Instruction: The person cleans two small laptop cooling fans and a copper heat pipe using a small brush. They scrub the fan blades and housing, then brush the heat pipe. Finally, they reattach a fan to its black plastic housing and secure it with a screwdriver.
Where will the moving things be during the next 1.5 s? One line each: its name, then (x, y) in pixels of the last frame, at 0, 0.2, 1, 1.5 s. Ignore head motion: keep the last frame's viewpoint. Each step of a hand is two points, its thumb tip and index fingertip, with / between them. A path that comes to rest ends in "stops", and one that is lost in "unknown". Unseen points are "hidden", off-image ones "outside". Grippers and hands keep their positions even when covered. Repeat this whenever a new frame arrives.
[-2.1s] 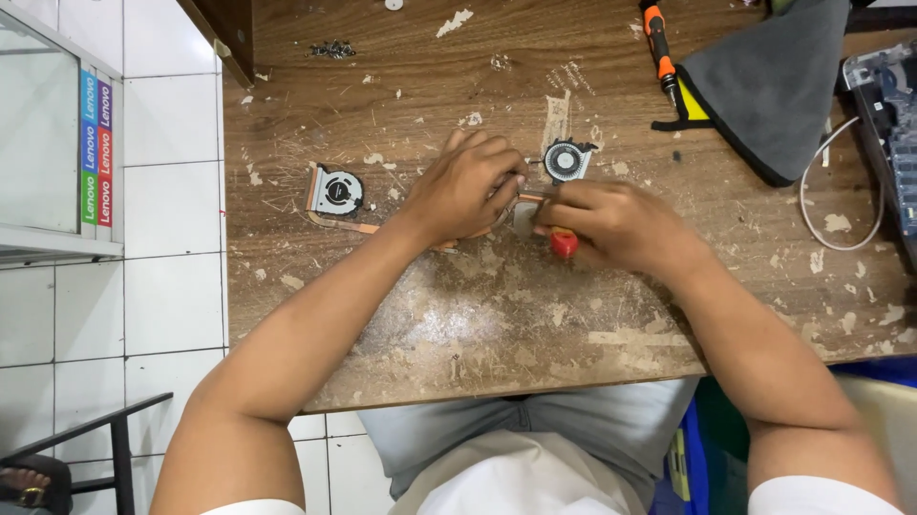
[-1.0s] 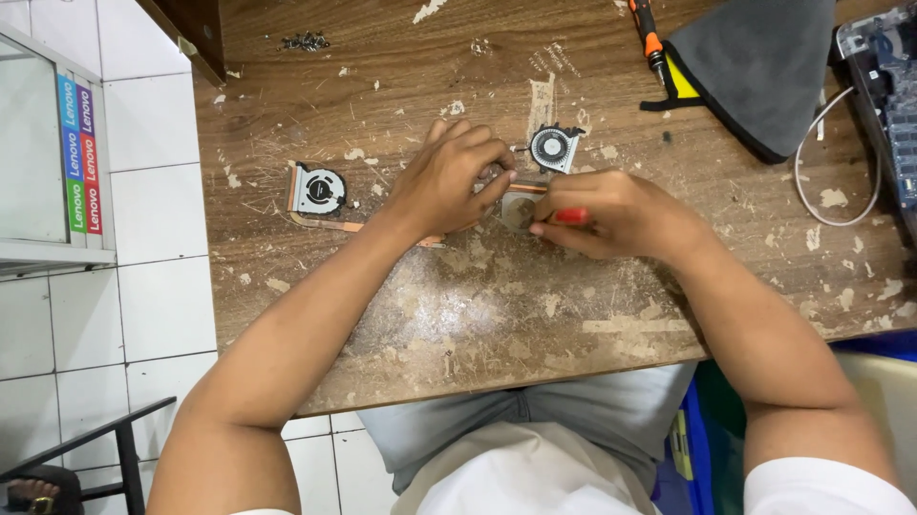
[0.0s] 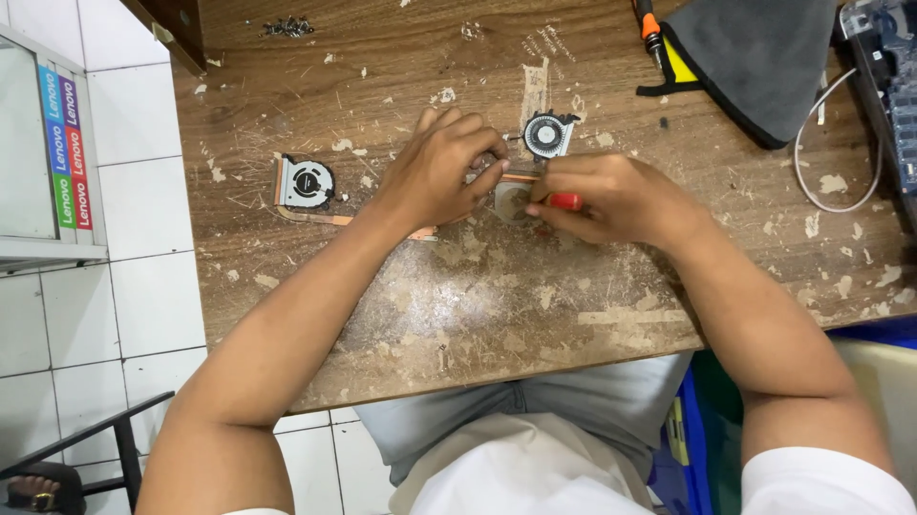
wooden brush with red handle tip: (557, 202) (573, 186) (556, 209) (551, 203)
right hand: (537, 212)/(545, 211) (544, 204)/(552, 201) (528, 216)/(526, 209) (523, 210)/(519, 201)

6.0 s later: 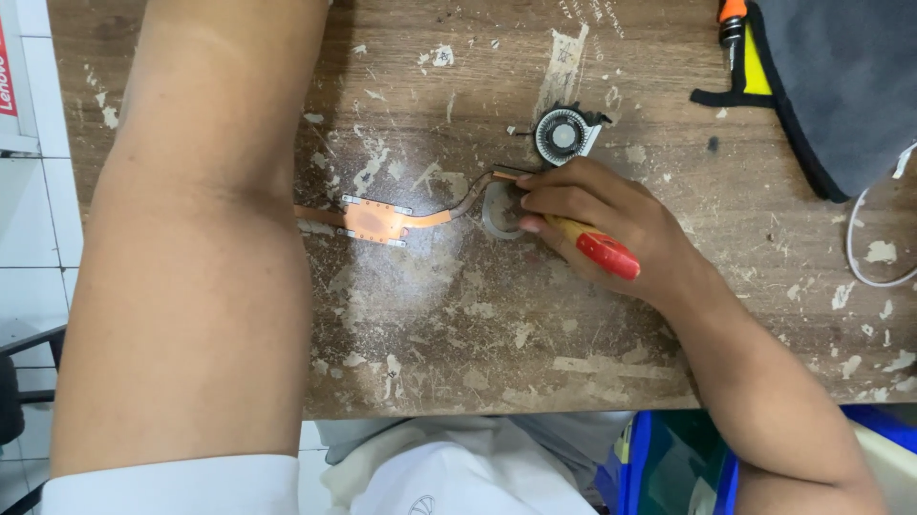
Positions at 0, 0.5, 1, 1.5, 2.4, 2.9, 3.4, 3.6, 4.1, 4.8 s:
wooden brush with red handle tip: (580, 237) (595, 223) (585, 207) (566, 203) (554, 240) (548, 226) (558, 227) (548, 230) (532, 254) (537, 237)
right hand: (522, 224)/(517, 209) (535, 219)/(538, 211) (533, 210)/(544, 200) (520, 203)/(534, 201) (501, 237)/(495, 217) (521, 223)/(522, 209) (523, 241)/(521, 240) (529, 225)/(534, 223) (488, 260)/(489, 259) (495, 241)/(480, 236)

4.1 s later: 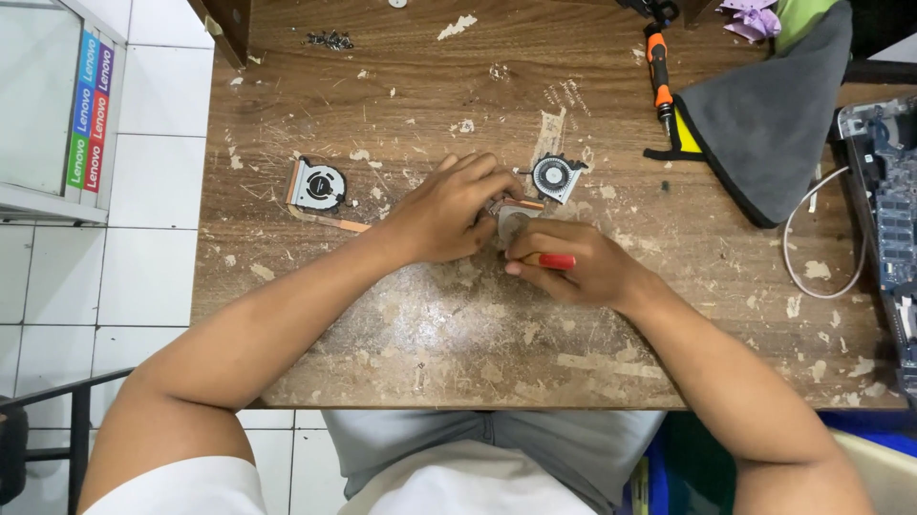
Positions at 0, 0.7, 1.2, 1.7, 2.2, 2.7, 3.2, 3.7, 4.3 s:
wooden brush with red handle tip: (542, 260) (544, 245) (564, 228) (550, 236) (554, 227) (547, 240) (544, 226) (583, 198) (580, 205)
left hand: (484, 217)/(514, 198) (485, 213)/(514, 199) (484, 210)/(514, 198) (482, 211)/(515, 197) (476, 202)/(513, 198) (477, 201)/(516, 197) (475, 201)/(514, 199) (474, 205)/(513, 199) (481, 206)/(512, 199)
right hand: (508, 266)/(508, 266) (513, 248)/(502, 245) (526, 226)/(523, 218) (516, 230)/(510, 220) (521, 225)/(515, 216) (518, 237)/(511, 229) (536, 228)/(538, 228) (552, 204)/(558, 213) (545, 211)/(542, 210)

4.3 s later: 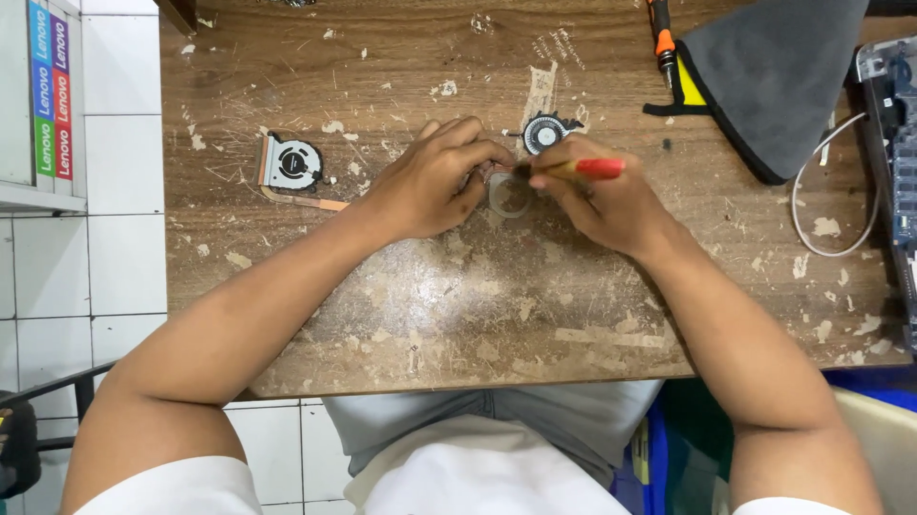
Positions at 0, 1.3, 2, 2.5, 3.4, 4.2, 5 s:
wooden brush with red handle tip: (576, 169) (564, 210) (558, 211) (550, 212) (546, 224) (535, 221) (532, 222)
left hand: (470, 175)/(503, 166) (469, 176)/(512, 142) (470, 177)/(506, 160) (471, 176)/(505, 161) (475, 176)/(505, 162) (455, 163)/(505, 142) (450, 161)/(500, 133)
right hand: (539, 177)/(536, 176) (523, 206)/(512, 198) (531, 216)/(525, 210) (529, 210)/(526, 205) (508, 217)/(499, 210) (500, 228)/(487, 216) (494, 229)/(486, 218)

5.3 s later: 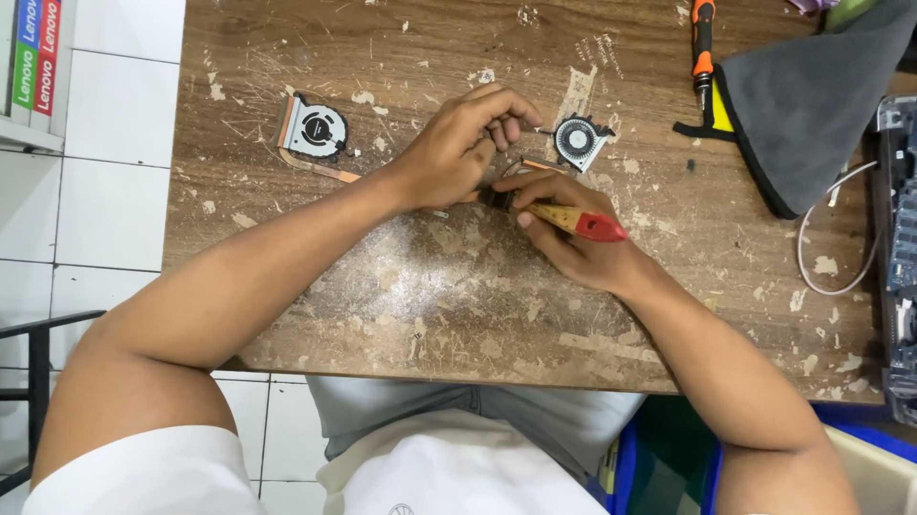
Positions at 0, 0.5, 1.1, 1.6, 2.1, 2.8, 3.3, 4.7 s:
wooden brush with red handle tip: (562, 217) (572, 218) (568, 223) (570, 204) (580, 190) (599, 190) (591, 194) (588, 194)
left hand: (480, 151)/(537, 130) (479, 151)/(539, 133) (483, 146)/(539, 134) (487, 145)/(536, 133) (480, 151)/(537, 134) (488, 150)/(537, 137) (501, 158)/(537, 142) (498, 152)/(523, 156)
right hand: (518, 218)/(515, 209) (529, 214)/(530, 202) (525, 222)/(517, 211) (527, 197)/(524, 181) (536, 192)/(539, 176) (562, 185)/(570, 187) (547, 209)/(564, 221) (562, 187)/(566, 194)

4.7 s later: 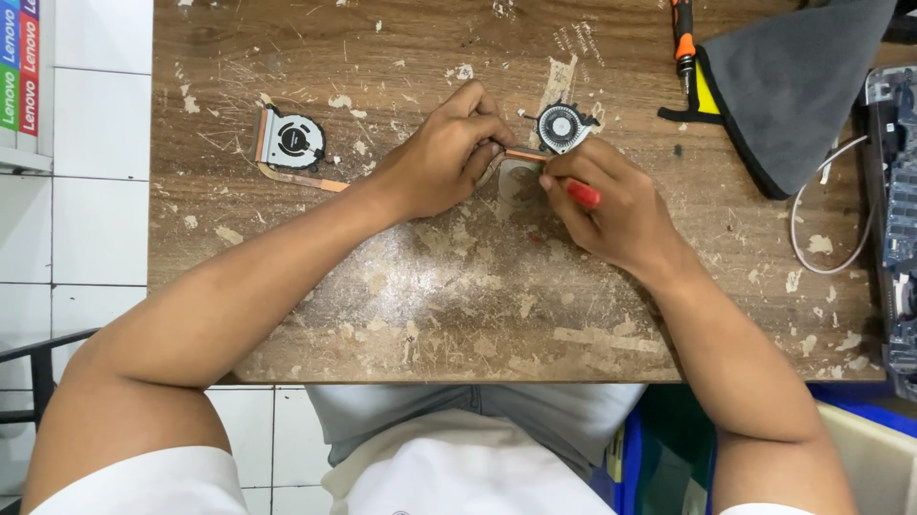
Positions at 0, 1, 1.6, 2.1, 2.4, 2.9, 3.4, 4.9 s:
wooden brush with red handle tip: (575, 187) (579, 203) (622, 163) (637, 104) (622, 104) (625, 91) stops
copper heat pipe assembly with attached fan: (334, 186) (334, 186) (334, 186) (341, 185) (336, 190) (349, 207) (335, 228) (344, 145)
small round cooling fan with exposed blades: (560, 126) (560, 126) (560, 126) (560, 126) (560, 126) (561, 125) (560, 128) (528, 164)
left hand: (483, 149)/(509, 152) (485, 145)/(507, 153) (497, 150)/(512, 149) (517, 217)/(522, 148) (516, 218)/(515, 149) (519, 202)/(530, 156) (514, 183)/(539, 174) (512, 168)/(511, 118)
right hand: (548, 181)/(553, 188) (535, 215)/(523, 216) (566, 183)/(560, 182) (631, 140)/(631, 134) (626, 133)/(638, 107) (571, 157)/(591, 110) (566, 163)/(581, 113) (536, 199)/(536, 138)

